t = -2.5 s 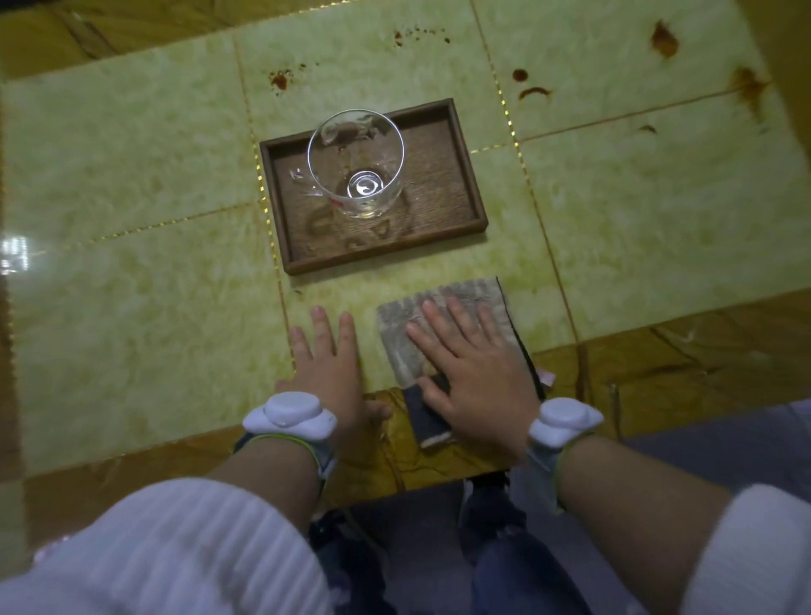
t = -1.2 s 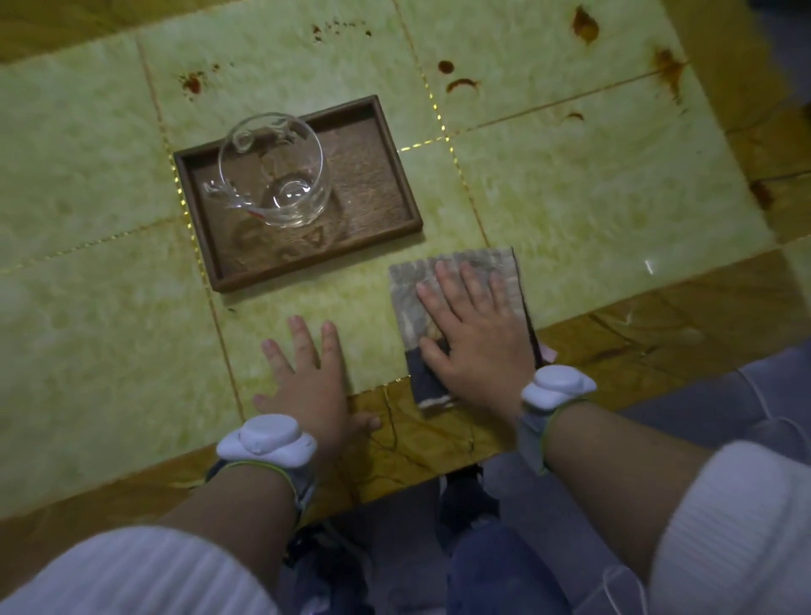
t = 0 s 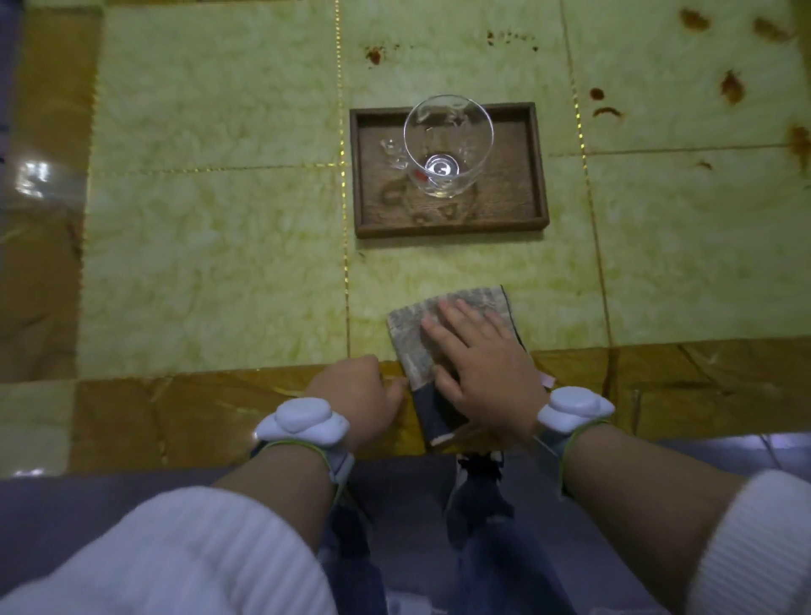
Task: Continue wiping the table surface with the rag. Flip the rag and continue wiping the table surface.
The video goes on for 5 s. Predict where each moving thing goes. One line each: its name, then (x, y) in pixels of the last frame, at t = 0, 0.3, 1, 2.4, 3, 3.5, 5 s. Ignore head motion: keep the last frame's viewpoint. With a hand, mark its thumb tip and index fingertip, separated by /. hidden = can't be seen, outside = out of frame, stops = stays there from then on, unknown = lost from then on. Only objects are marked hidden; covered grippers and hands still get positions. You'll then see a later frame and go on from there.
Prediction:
yellow and gray rag: (456, 363) (453, 369) (461, 351) (494, 289) (492, 296) (515, 266) outside
left hand: (407, 374)/(374, 384) (437, 387)/(424, 394) (414, 347)/(404, 315) (458, 298)/(458, 309) (422, 262)/(421, 271) (439, 206)/(413, 198) outside
right hand: (438, 364)/(428, 313) (446, 337)/(441, 298) (500, 324)/(467, 297) (518, 231)/(491, 247) (548, 250)/(523, 233) (581, 210)/(584, 193) outside

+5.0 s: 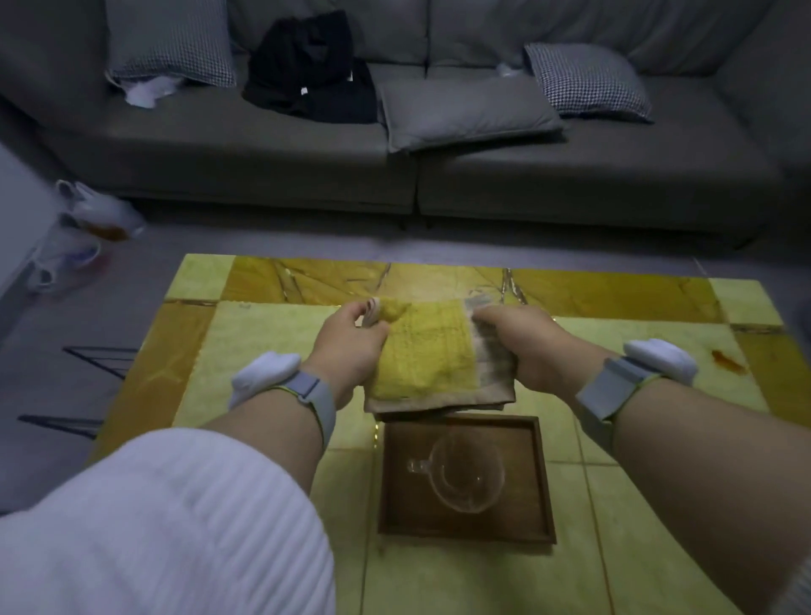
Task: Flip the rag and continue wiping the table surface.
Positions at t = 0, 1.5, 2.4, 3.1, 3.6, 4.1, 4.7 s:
yellow and gray rag: (437, 355) (430, 343) (428, 330) (448, 350) (480, 356) (522, 345) (534, 345)
left hand: (384, 318)/(385, 305) (383, 411)/(363, 340) (384, 410)/(363, 339) (384, 409)/(364, 338) (385, 390)/(367, 340) (453, 385)/(433, 312) (453, 383)/(436, 312)
right hand: (470, 315)/(468, 322) (399, 341)/(401, 313) (397, 329)/(397, 302) (426, 361)/(413, 331) (452, 364)/(442, 332) (495, 351)/(489, 322) (505, 347)/(502, 316)

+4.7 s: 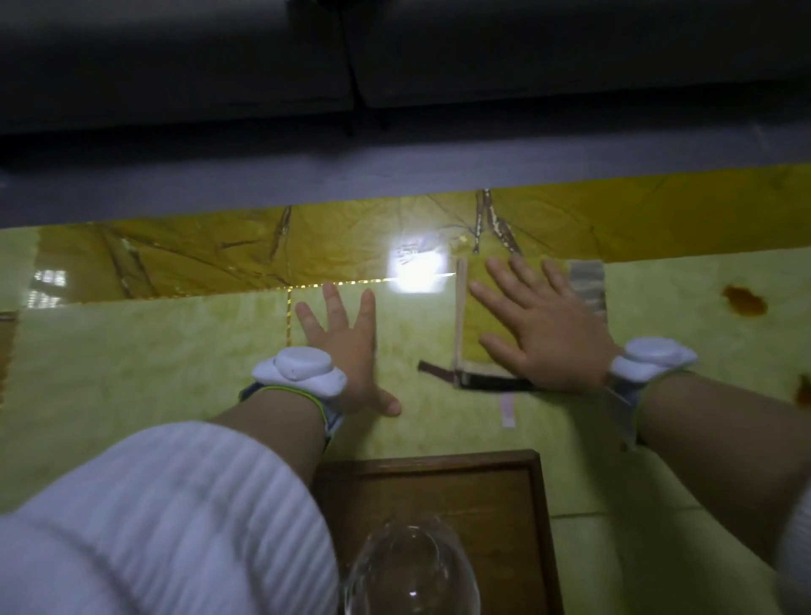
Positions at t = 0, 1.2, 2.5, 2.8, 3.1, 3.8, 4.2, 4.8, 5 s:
yellow and gray rag: (531, 325) (522, 333) (630, 385) (629, 384) (630, 384) (685, 379) (773, 340) (777, 321) (744, 295)
left hand: (402, 406)/(366, 286) (403, 402)/(370, 283) (521, 410)/(504, 285) (520, 409)/(504, 284) (521, 408)/(505, 285) (620, 353)/(582, 274) (667, 371)/(620, 261) (656, 372)/(611, 259) (656, 373)/(610, 259)
right hand: (484, 333)/(477, 278) (476, 331)/(480, 277) (581, 387)/(579, 327) (581, 387)/(578, 327) (581, 386)/(577, 326) (641, 382)/(630, 324) (723, 341)/(719, 285) (728, 325)/(717, 271) (697, 284)/(707, 235)

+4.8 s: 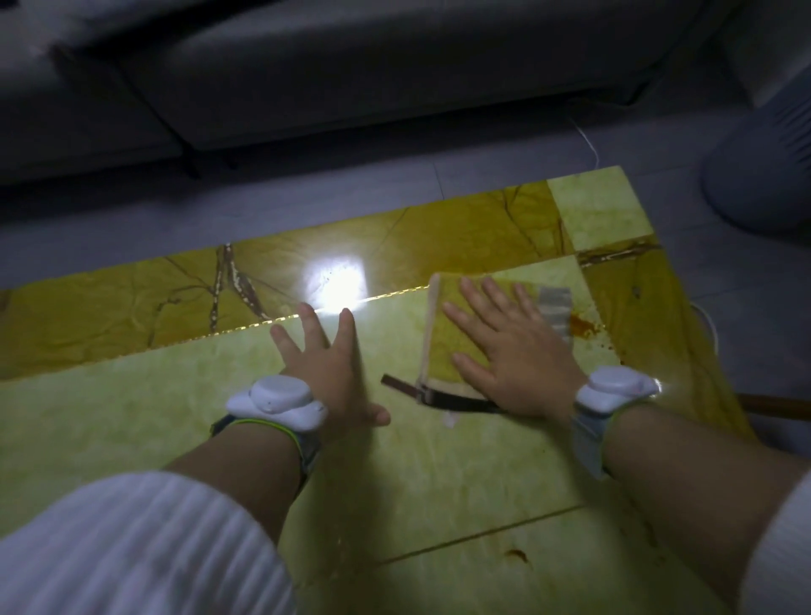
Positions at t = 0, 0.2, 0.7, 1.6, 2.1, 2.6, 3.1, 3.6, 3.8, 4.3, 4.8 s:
yellow and gray rag: (495, 344) (470, 321) (470, 320) (490, 332) (484, 331) (483, 322) (482, 346) (494, 350) (528, 372) (590, 382) (555, 352)
left hand: (390, 413)/(345, 302) (392, 413)/(345, 302) (390, 413)/(345, 303) (387, 412)/(343, 305) (389, 416)/(346, 306) (389, 415)/(345, 305) (393, 414)/(346, 302) (397, 410)/(353, 302) (394, 411)/(352, 306) (494, 407)/(430, 300) (473, 405)/(430, 301)
right hand: (454, 354)/(446, 301) (424, 317)/(436, 266) (425, 316)/(433, 265) (448, 336)/(444, 284) (442, 332)/(441, 280) (439, 322)/(442, 271) (438, 345)/(443, 292) (452, 349)/(456, 296) (484, 381)/(476, 326) (550, 383)/(544, 327) (511, 349)/(515, 296)

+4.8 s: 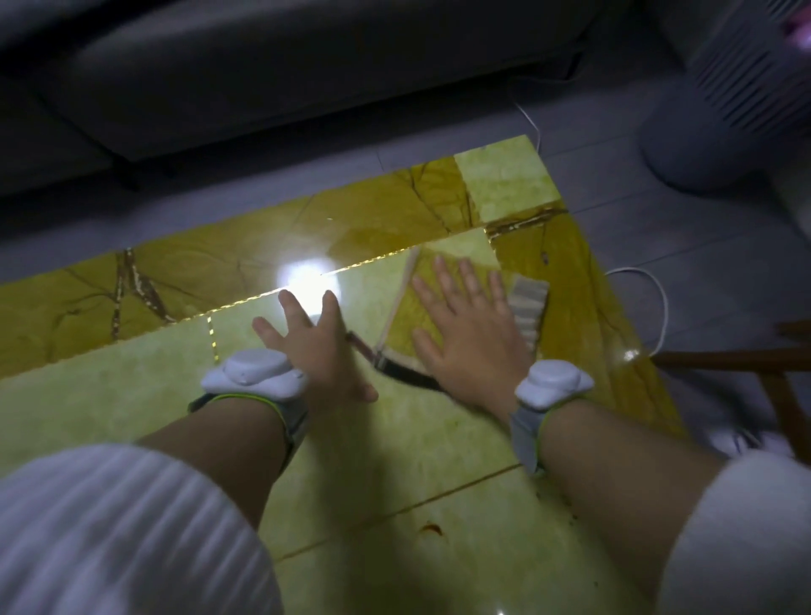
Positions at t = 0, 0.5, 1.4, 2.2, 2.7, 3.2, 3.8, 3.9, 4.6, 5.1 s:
yellow and gray rag: (463, 326) (463, 291) (463, 306) (434, 416) (435, 565) (429, 599) outside outside outside (528, 580)
left hand: (378, 387)/(331, 288) (376, 386)/(331, 285) (376, 397)/(328, 294) (357, 502)/(317, 395) outside/(305, 520) outside/(300, 524) outside/(305, 518) outside/(306, 521) outside/(304, 523) outside/(377, 492)
right hand: (417, 328)/(421, 274) (421, 288)/(426, 237) (422, 311)/(420, 259) (382, 421)/(384, 358) (380, 591)/(374, 512) outside/(372, 532) outside/(384, 571) outside/(395, 550) outside/(383, 549) (482, 589)/(477, 511)

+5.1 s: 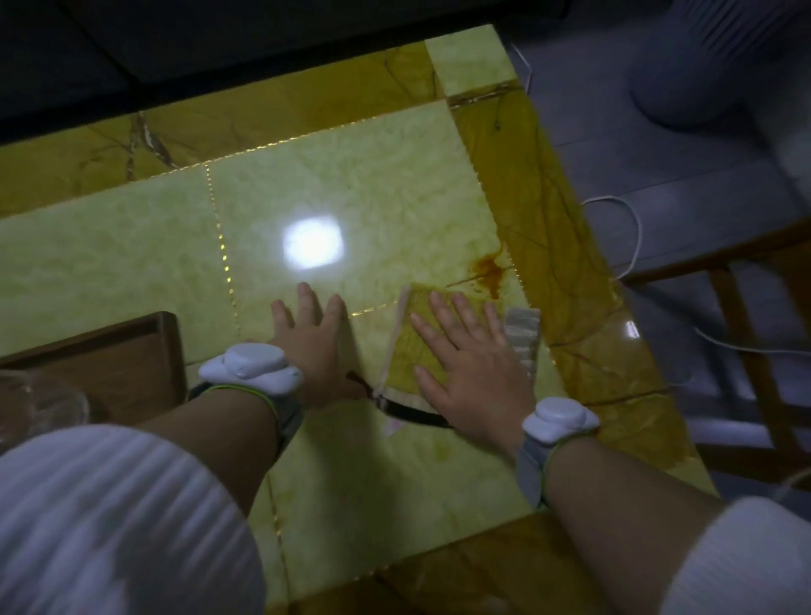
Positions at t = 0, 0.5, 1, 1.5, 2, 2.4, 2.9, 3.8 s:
yellow and gray rag: (456, 359) (509, 291) (494, 301) (477, 289) (459, 273) (471, 249) (495, 245) (483, 333)
left hand: (367, 386)/(337, 290) (424, 346)/(370, 241) (409, 337)/(369, 242) (413, 347)/(367, 241) (414, 349)/(367, 241) (409, 348)/(367, 241) (391, 319)/(369, 244) (406, 344)/(371, 263)
right hand: (418, 363)/(418, 311) (470, 293)/(471, 245) (457, 310)/(447, 263) (442, 302)/(431, 256) (418, 280)/(412, 234) (429, 249)/(431, 202) (455, 245)/(453, 200) (441, 335)/(443, 286)

